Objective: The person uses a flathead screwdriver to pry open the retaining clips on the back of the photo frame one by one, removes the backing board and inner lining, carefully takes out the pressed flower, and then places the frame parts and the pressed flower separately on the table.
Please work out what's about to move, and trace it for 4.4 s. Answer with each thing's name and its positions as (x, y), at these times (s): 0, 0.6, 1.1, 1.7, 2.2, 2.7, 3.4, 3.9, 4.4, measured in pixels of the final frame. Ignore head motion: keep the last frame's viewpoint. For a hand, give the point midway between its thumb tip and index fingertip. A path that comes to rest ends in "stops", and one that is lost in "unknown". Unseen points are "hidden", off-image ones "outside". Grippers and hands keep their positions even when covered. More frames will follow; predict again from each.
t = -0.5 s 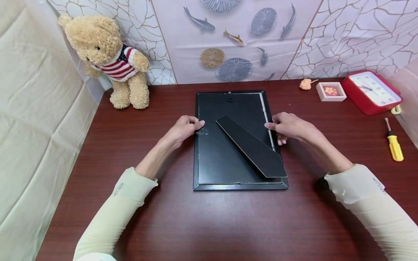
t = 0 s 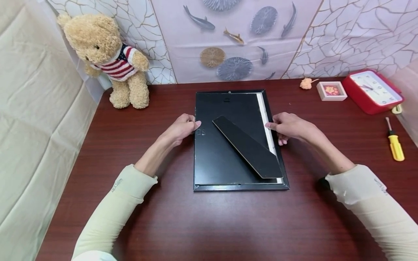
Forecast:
black backing board with stand: (233, 138) (231, 138) (221, 138) (215, 139) (211, 139) (202, 139) (193, 139) (192, 138) (198, 134)
left hand: (200, 125) (198, 126) (190, 126) (186, 126) (182, 125) (173, 126) (166, 127) (168, 123) (167, 119)
right hand: (273, 129) (268, 128) (267, 130) (256, 134) (255, 135) (254, 135) (240, 136) (233, 135) (236, 127)

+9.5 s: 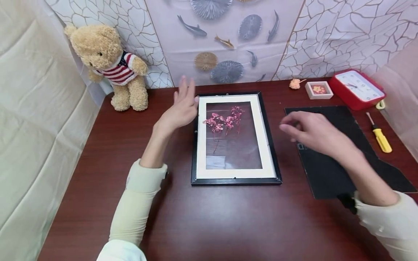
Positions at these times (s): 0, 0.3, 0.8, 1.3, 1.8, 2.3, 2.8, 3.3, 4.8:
dark pink pressed flower sprig: (237, 114) (237, 114) (237, 114) (235, 115) (234, 115) (234, 115) (236, 115) (244, 108) (285, 92)
left hand: (199, 91) (196, 105) (202, 118) stops
right hand: (286, 127) (251, 128) (238, 130) (249, 129) (252, 133) (257, 132) (259, 129) (264, 125) (303, 105)

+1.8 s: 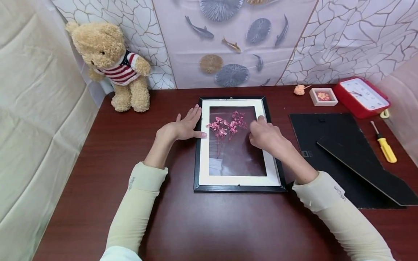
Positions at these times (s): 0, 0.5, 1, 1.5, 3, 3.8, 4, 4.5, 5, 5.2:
dark pink pressed flower sprig: (239, 119) (239, 119) (241, 119) (251, 113) (293, 98) (290, 96) stops
right hand: (256, 137) (261, 137) (263, 134) (269, 130) (308, 111) (305, 111) (303, 108) (250, 121) (233, 141) (235, 143)

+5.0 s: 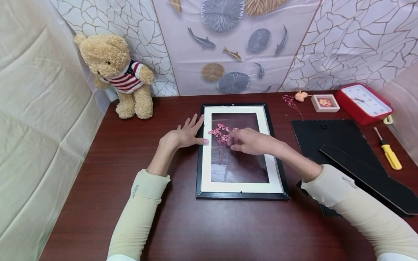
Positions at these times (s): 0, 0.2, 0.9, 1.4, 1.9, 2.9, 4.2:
small pink pressed flower sprig: (234, 131) (234, 132) (234, 134) (234, 135) (238, 134) (273, 115) (285, 104)
right hand: (234, 147) (237, 148) (246, 145) (251, 148) (256, 145) (286, 128) (296, 114)

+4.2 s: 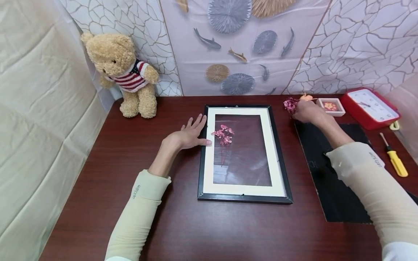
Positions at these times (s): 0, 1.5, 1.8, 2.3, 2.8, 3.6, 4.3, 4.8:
large pink pressed flower sprig: (223, 136) (222, 137) (224, 137) (224, 136) (238, 122) (279, 99) (275, 103) (277, 103)
right hand: (300, 117) (239, 161) (249, 161) (254, 158) (265, 145) (296, 122) (293, 124) (280, 140)

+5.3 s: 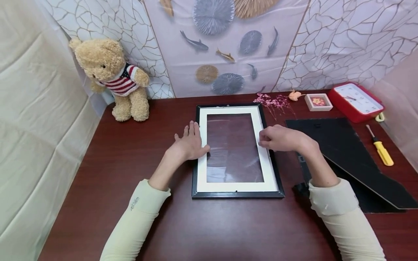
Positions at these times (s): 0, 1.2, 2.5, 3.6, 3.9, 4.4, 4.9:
white rectangular mat liner: (233, 147) (233, 146) (233, 145) (234, 144) (232, 144) (231, 142) (233, 137)
left hand: (206, 134) (210, 137) (211, 136) (205, 124) (207, 128) (203, 126) (203, 124)
right hand: (264, 145) (265, 140) (266, 139) (266, 138) (265, 134) stops

